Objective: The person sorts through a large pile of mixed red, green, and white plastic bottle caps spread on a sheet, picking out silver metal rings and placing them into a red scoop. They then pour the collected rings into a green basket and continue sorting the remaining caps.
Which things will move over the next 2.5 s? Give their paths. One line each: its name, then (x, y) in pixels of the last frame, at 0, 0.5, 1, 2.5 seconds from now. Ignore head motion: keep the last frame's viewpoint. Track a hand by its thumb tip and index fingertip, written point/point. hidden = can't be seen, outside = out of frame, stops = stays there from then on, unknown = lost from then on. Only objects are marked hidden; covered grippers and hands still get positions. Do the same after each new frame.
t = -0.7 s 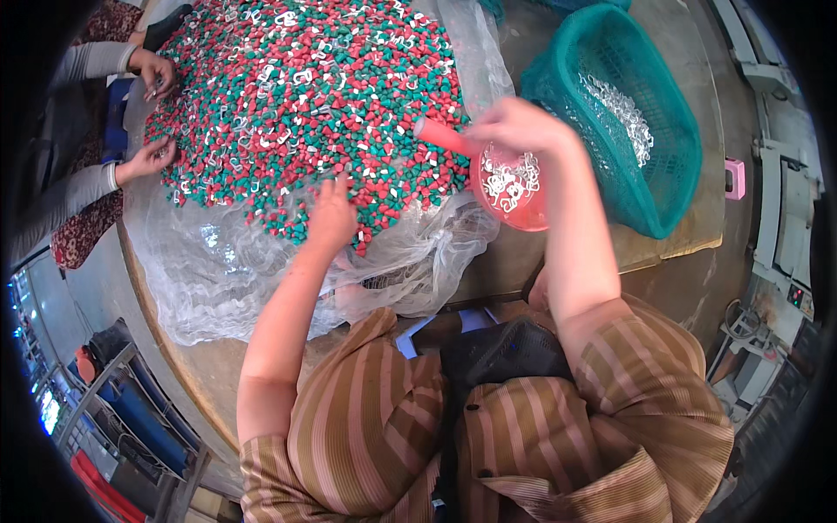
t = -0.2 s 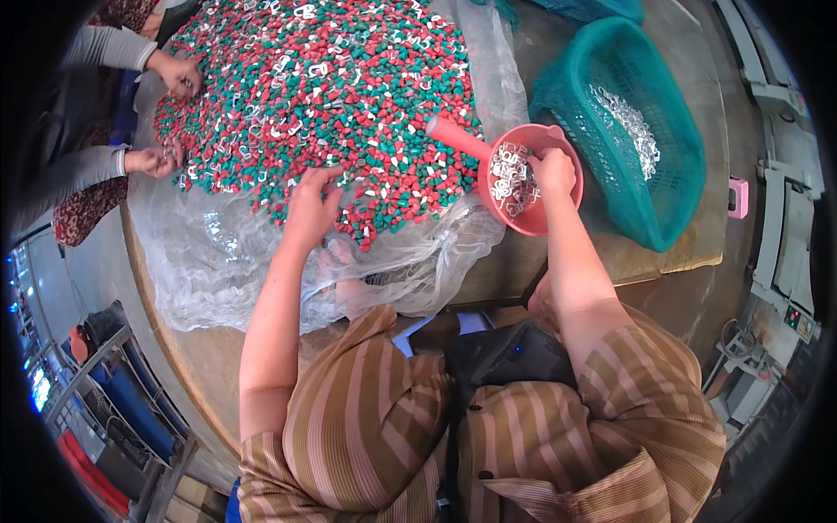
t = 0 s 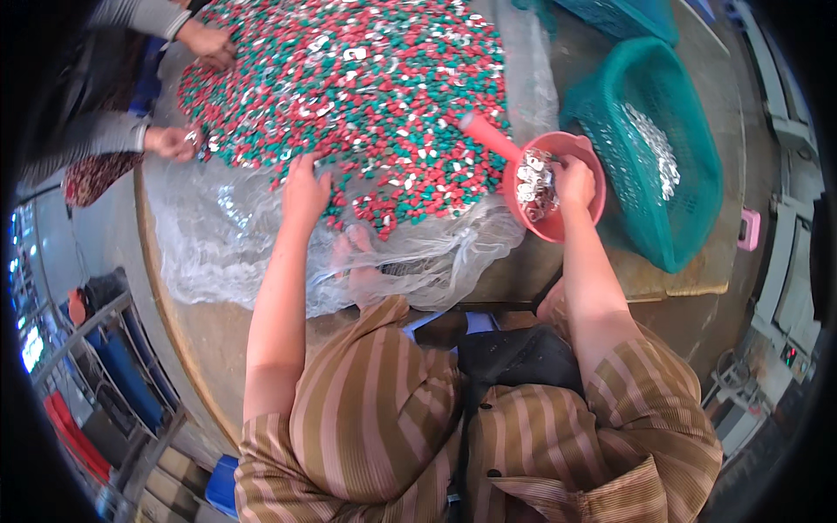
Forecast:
left hand: (330, 175)/(322, 153) (421, 183)/(424, 155) (376, 150)/(392, 120) (367, 177)/(366, 169)
right hand: (557, 165)/(563, 162) (557, 153)/(564, 155) (493, 131)/(502, 128) (412, 164)/(410, 159)

